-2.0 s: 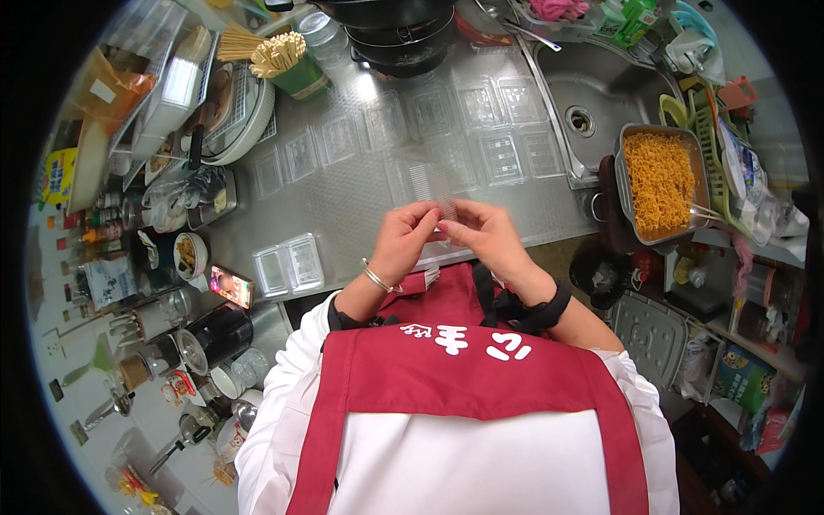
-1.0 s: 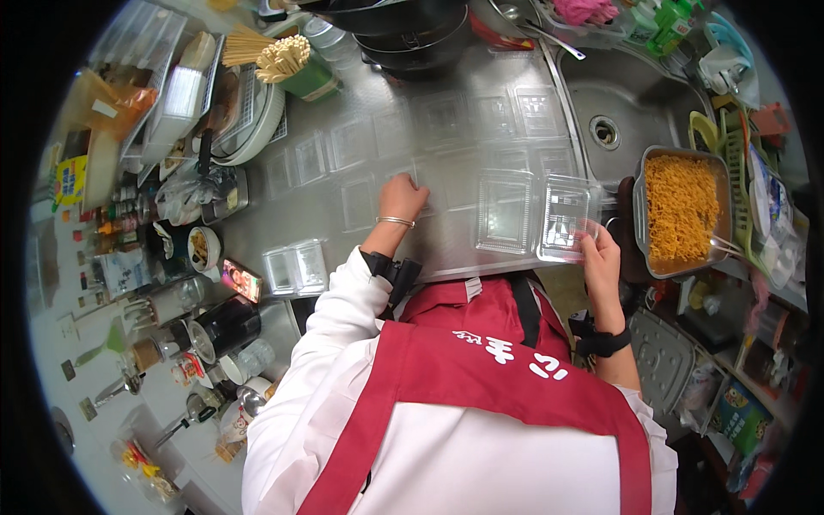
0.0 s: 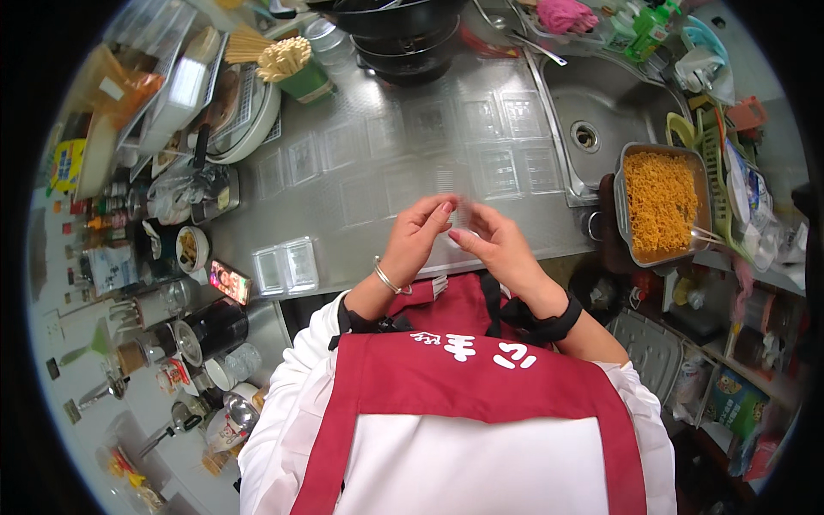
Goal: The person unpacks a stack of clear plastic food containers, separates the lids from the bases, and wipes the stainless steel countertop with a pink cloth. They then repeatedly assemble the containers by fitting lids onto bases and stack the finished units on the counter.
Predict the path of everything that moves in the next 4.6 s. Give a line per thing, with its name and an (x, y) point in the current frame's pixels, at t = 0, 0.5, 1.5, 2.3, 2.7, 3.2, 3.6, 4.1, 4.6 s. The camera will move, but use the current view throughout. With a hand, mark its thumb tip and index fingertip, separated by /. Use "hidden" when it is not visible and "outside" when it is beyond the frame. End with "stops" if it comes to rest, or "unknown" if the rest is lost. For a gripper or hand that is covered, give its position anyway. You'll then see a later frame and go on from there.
clear plastic clamshell container: (448, 191) (440, 202) (438, 203) (290, 195) (337, 208) (337, 207) (303, 213) stops
clear plastic clamshell container: (451, 191) (437, 206) (438, 207) (471, 220) (453, 243) (458, 251) (381, 225) (309, 213) (321, 209)
small stack of clear clamshell containers: (285, 268) (285, 268) (285, 268) (285, 268) (285, 268) (285, 268) (279, 271) (301, 271) (275, 296)
left hand: (449, 207)/(459, 199) (421, 225)/(436, 217) (427, 233)/(437, 225) (291, 225)/(296, 229) (362, 204)/(355, 208) (377, 187)/(360, 195) (300, 245)/(305, 252) (309, 290)/(320, 294) (280, 322)/(286, 321)
right hand: (455, 232)/(460, 206) (434, 245)/(432, 222) (428, 242)/(442, 205) (499, 208)/(495, 216) (506, 218)/(508, 233) (510, 227)/(511, 235) (424, 216)/(430, 221) (319, 213)/(326, 219) (325, 210)/(345, 217)

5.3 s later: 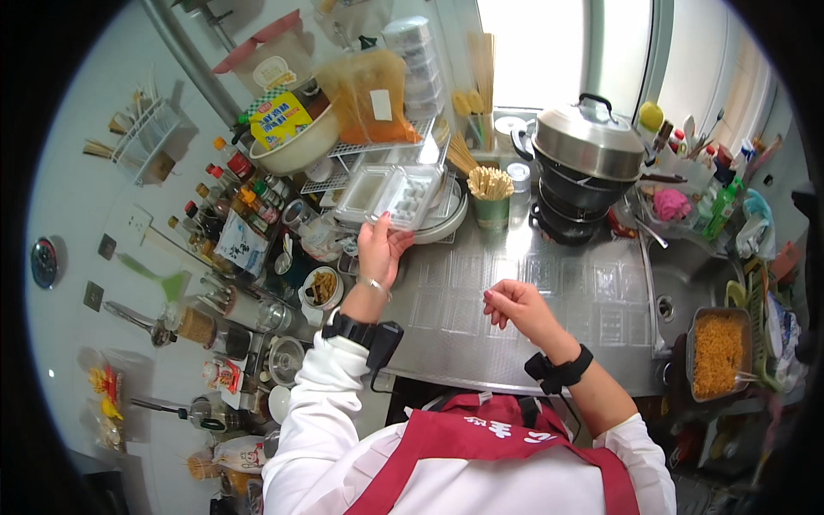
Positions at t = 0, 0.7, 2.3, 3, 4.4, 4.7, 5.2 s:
small stack of clear clamshell containers: (389, 196) (385, 173) (491, 263) (495, 355) (513, 388) (513, 385) (546, 339)
thick stack of clear clamshell containers: (389, 162) (389, 162) (390, 176) (496, 360) (517, 395) (517, 391) (509, 343)
left hand: (383, 214)/(391, 216) (377, 185)/(384, 188) (370, 178)/(387, 181) (451, 329)/(478, 334) (497, 342)/(526, 356) (499, 342)/(522, 353) (485, 332)/(509, 336)
right hand: (490, 294)/(488, 305) (529, 336)/(527, 344) (557, 254)/(545, 262) (511, 297)/(510, 285) (545, 362)/(548, 318) (547, 366)/(540, 315) (598, 297)/(589, 281)

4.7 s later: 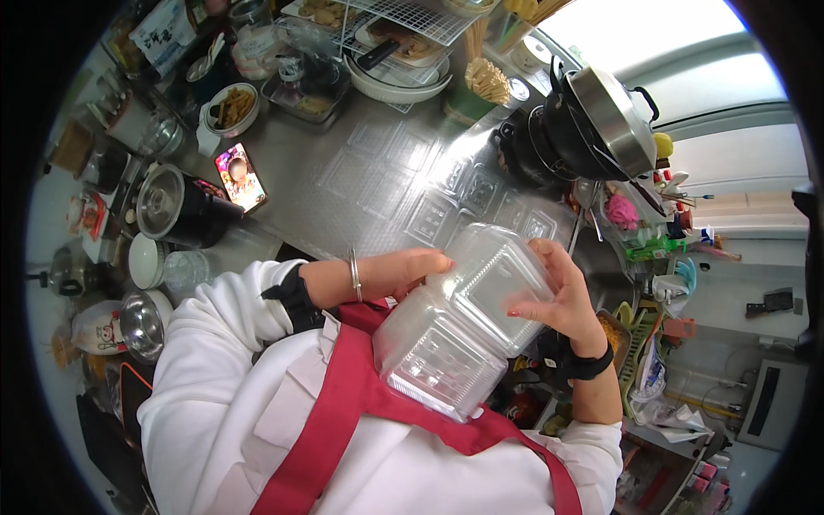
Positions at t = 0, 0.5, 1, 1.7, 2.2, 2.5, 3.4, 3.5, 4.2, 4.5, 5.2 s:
small stack of clear clamshell containers: (461, 319) (525, 287) (472, 193) (484, 183) (438, 94) (422, 38) (415, 23) (411, 19) outside (438, 3) (438, 3)
thick stack of clear clamshell containers: (457, 324) (451, 258) (462, 205) (478, 191) (436, 101) (419, 45) (410, 30) (406, 26) (409, 4) (430, 6) (430, 6)
left hand: (451, 257)/(459, 275) (429, 234)/(448, 249) (434, 207)/(441, 183) (433, 194)/(450, 176) (416, 95)/(432, 94) (404, 33)/(424, 42) (398, 16)/(422, 29) (397, 12)/(420, 24) outside (415, 25)/(416, 44) outside
right hand: (511, 314)/(523, 255) (587, 269)/(579, 246) (516, 243)/(506, 237) (515, 220)/(520, 209) (458, 138)/(515, 127) (454, 68)/(490, 72) (459, 38)/(477, 53) (457, 34)/(473, 47) (500, 48)/(494, 53) (518, 161)/(509, 150) (523, 306)/(520, 299)

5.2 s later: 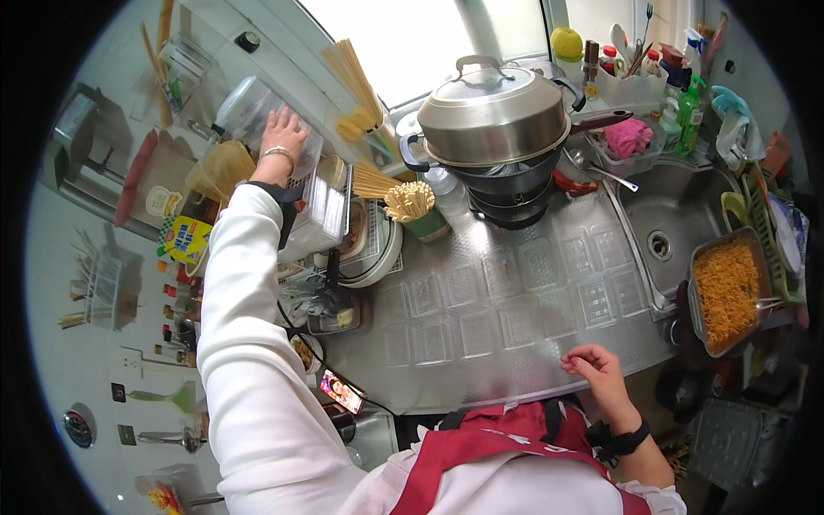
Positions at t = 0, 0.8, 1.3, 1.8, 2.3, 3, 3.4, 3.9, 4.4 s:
metal tongs: (767, 303) (767, 303) (767, 303) (767, 303) (760, 307) (762, 310) (747, 323) stops
left hand: (293, 145)/(301, 132) (295, 144)/(300, 132) (370, 179)/(374, 151) (617, 352)/(621, 347) (687, 318)/(678, 319) (385, 227)/(385, 231) (345, 160)/(336, 162) (341, 163)/(341, 166) (332, 155)/(332, 158)
right hand: (574, 360)/(569, 355) (582, 366)/(577, 362) (620, 388)/(617, 383) (767, 345)/(765, 344) (769, 301)/(769, 303) (769, 303)/(766, 303) (751, 316)/(749, 315) (748, 324)/(747, 324) (748, 324)/(746, 323)

